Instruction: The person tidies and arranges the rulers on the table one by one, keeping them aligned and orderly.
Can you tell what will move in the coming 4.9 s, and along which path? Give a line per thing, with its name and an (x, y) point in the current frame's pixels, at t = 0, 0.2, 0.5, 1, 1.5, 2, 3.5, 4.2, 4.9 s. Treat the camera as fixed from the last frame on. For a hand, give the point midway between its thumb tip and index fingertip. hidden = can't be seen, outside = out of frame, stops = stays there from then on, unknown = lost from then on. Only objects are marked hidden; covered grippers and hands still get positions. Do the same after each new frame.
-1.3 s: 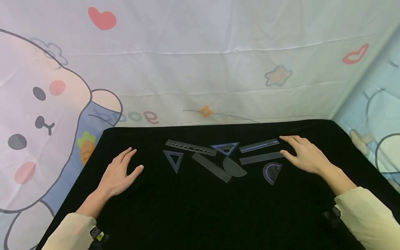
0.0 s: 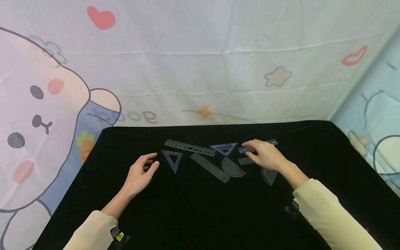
clear plastic straight ruler: (210, 167) (210, 167) (210, 167) (210, 167) (210, 167) (210, 167) (208, 169) (197, 170) (174, 177)
left hand: (159, 155) (163, 155) (172, 157) (183, 158) (193, 159) (198, 160) (196, 160) (190, 162) (171, 168)
right hand: (241, 148) (236, 149) (229, 150) (219, 153) (210, 156) (208, 157) (207, 160) (197, 163) (179, 170)

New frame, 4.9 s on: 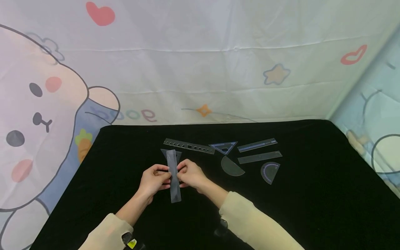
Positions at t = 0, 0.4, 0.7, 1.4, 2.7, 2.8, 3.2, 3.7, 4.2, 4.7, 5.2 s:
clear plastic straight ruler: (174, 176) (162, 177) (152, 179) (132, 183) (120, 189) (120, 189) (119, 190) (126, 169) stops
left hand: (170, 167) (159, 168) (151, 169) (133, 174) (121, 180) (121, 180) (121, 180) (128, 169) (143, 160) (150, 150) (157, 143)
right hand: (178, 169) (167, 170) (158, 171) (140, 177) (125, 184) (126, 184) (133, 179) (147, 171) (164, 161) (179, 150) (192, 144)

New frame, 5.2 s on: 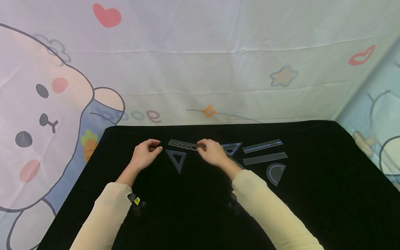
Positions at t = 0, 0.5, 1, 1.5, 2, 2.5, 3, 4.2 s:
stencil ruler with shape cutouts: (193, 147) (193, 147) (194, 146) (194, 146) (193, 145) (194, 146) (192, 149) (189, 168)
left hand: (162, 143) (168, 141) (172, 139) (173, 139) (169, 137) (168, 141) (167, 146) (179, 174)
right hand: (197, 145) (211, 142) (215, 145) (215, 145) (215, 141) (217, 140) (215, 139) (202, 138)

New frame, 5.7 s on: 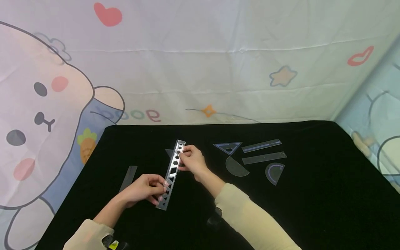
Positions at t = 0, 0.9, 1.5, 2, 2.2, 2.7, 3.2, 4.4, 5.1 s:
stencil ruler with shape cutouts: (171, 175) (155, 182) (146, 181) (142, 182) (141, 182) stops
left hand: (167, 184) (153, 188) (144, 188) (140, 189) (139, 189) (138, 189) (137, 189) (152, 174) (174, 165)
right hand: (180, 150) (166, 158) (157, 157) (153, 160) (152, 162) (150, 164) (149, 165) (165, 166) (192, 159)

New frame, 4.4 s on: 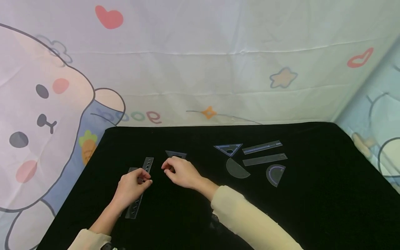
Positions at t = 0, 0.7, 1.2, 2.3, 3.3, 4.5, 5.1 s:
clear plastic straight ruler: (265, 160) (265, 160) (265, 160) (265, 160) (264, 160) (257, 154) (242, 158)
left hand: (152, 176) (175, 167) (190, 162) (229, 151) (242, 154) (233, 152) (228, 161)
right hand: (165, 167) (193, 160) (218, 152) (260, 143) (277, 148) (269, 142) (249, 138)

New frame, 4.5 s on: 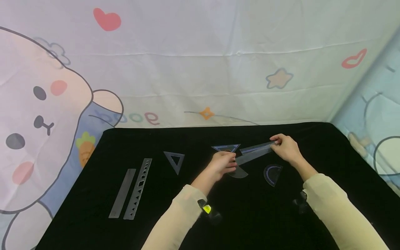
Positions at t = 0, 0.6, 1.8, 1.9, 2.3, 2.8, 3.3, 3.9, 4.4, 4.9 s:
clear plastic straight ruler: (255, 153) (240, 158) (201, 170) (199, 171) (191, 176) (177, 183) (166, 187) (157, 190) (152, 192) (150, 193)
left hand: (231, 152) (226, 161) (196, 175) (194, 176) (187, 181) (174, 187) (164, 191) (155, 195) (151, 195) (149, 195)
right hand: (266, 142) (247, 139) (206, 146) (204, 148) (196, 154) (184, 160) (174, 163) (165, 167) (161, 167) (159, 169)

